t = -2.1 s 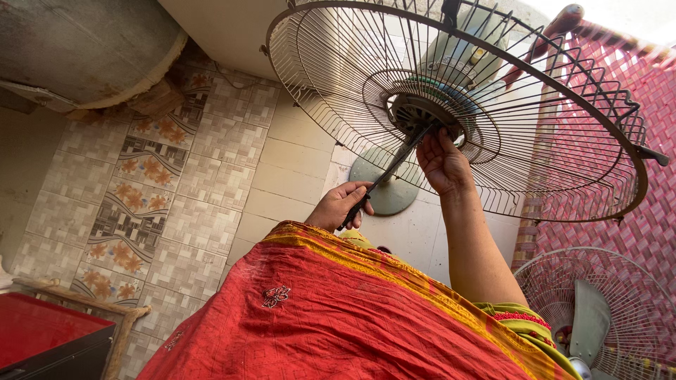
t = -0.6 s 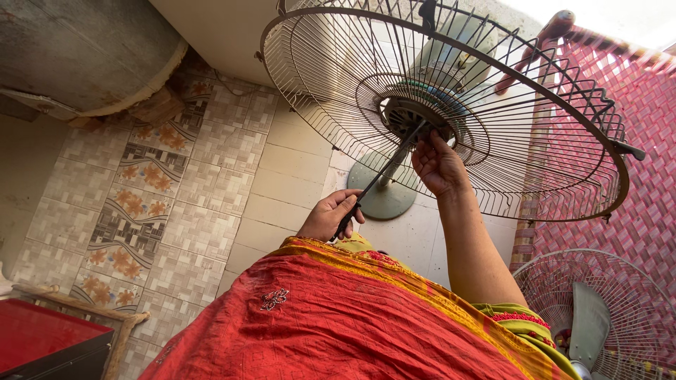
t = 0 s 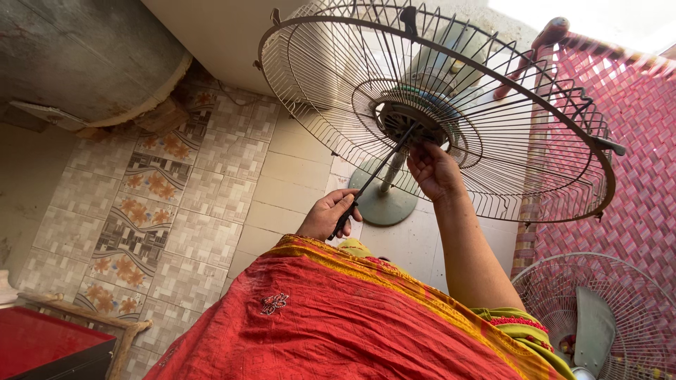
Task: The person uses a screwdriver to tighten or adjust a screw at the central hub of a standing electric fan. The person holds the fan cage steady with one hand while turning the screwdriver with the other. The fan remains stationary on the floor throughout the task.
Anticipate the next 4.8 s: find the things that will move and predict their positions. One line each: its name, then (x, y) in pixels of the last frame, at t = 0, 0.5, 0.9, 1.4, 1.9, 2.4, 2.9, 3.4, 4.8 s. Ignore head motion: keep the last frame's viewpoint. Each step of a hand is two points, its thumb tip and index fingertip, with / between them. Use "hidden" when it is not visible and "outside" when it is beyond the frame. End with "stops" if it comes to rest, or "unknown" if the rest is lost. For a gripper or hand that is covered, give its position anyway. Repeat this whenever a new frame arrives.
black-handled screwdriver: (363, 189) (363, 200) (360, 205) (365, 202) (371, 202) (371, 215) (370, 214) (364, 210) (368, 205)
left hand: (348, 197)/(359, 193) (353, 211)/(357, 205) (355, 215)/(355, 210) (356, 215)/(357, 208) (358, 223)/(359, 209) (364, 231)/(364, 221) (363, 230)/(363, 220) (361, 224)/(353, 222) (362, 220)/(357, 219)
right hand: (429, 144)/(420, 143) (426, 149)/(417, 148) (423, 157)/(419, 145) (422, 161)/(413, 159) (413, 158)/(409, 159) (409, 157)/(405, 157) (406, 156)/(401, 157) (404, 155)/(399, 154) (409, 153)/(401, 152)

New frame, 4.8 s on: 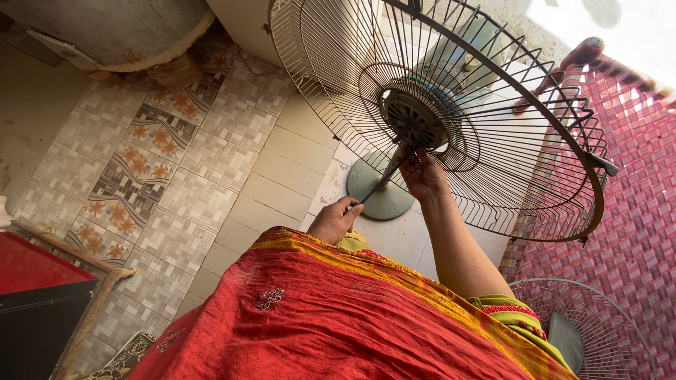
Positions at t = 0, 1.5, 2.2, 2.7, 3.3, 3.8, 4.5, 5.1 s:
left hand: (363, 207)/(358, 206) (366, 209)/(359, 203) (375, 208)/(368, 208) (370, 202)/(376, 218) (370, 209)/(360, 208) (364, 204)/(356, 203) (364, 201)/(355, 206) (368, 206)/(365, 222)
right hand: (421, 147)/(413, 145) (424, 146)/(414, 140) (426, 143)/(419, 138) (425, 145)/(421, 138) (425, 151)/(417, 151) (517, 87)/(514, 77) (499, 69)/(528, 42) (494, 86)/(526, 59)

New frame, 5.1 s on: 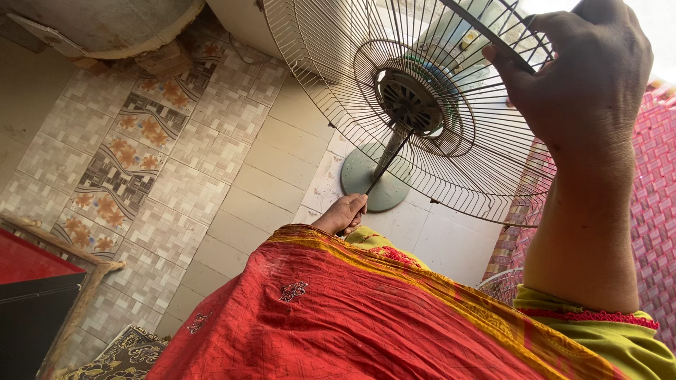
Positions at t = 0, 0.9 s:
right hand: (501, 69)/(534, 40) (509, 84)/(552, 42)

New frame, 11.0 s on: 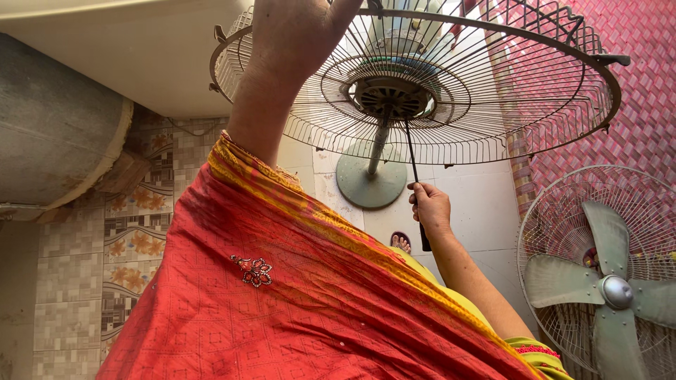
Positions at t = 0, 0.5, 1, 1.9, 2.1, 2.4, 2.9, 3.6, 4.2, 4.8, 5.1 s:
black-handled screwdriver: (416, 182) (419, 181) (409, 185) (365, 169) (365, 163) (364, 164) (360, 167) (354, 165) (352, 164) (355, 169) (355, 172)
right hand: (416, 184)/(408, 188) (420, 191)/(417, 191) (408, 191)/(400, 191) (385, 131)/(376, 137) (386, 112)/(381, 115) (382, 106)/(378, 108) (381, 110)/(377, 107) (387, 108)/(382, 113) (384, 115)/(384, 114) (378, 105)/(375, 112) (377, 104)/(372, 111)

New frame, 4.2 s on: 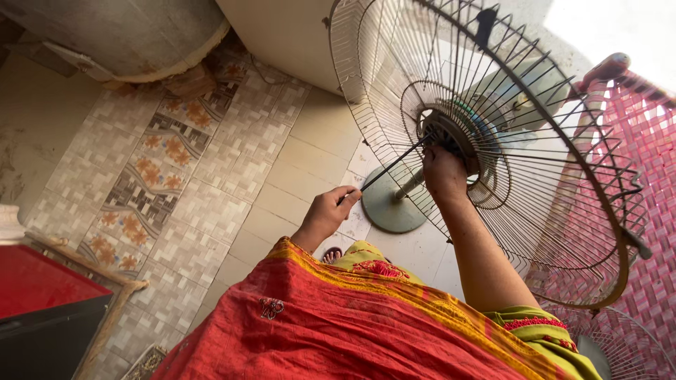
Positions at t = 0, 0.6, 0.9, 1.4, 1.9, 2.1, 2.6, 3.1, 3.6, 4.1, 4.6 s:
left hand: (360, 193)/(359, 193) (355, 186)/(372, 204) (361, 198)/(357, 187) (357, 198)/(358, 192) (351, 184)/(365, 194) (351, 183)/(366, 195) (359, 193)/(357, 183) (365, 196)/(357, 181) (358, 185)/(354, 169) (358, 181)/(360, 173) (358, 200)/(353, 173)
right hand: (426, 151)/(427, 150) (426, 139)/(420, 144) (425, 138)/(417, 141) (430, 134)/(427, 139) (451, 135)/(437, 125) (453, 131)/(441, 123) stops

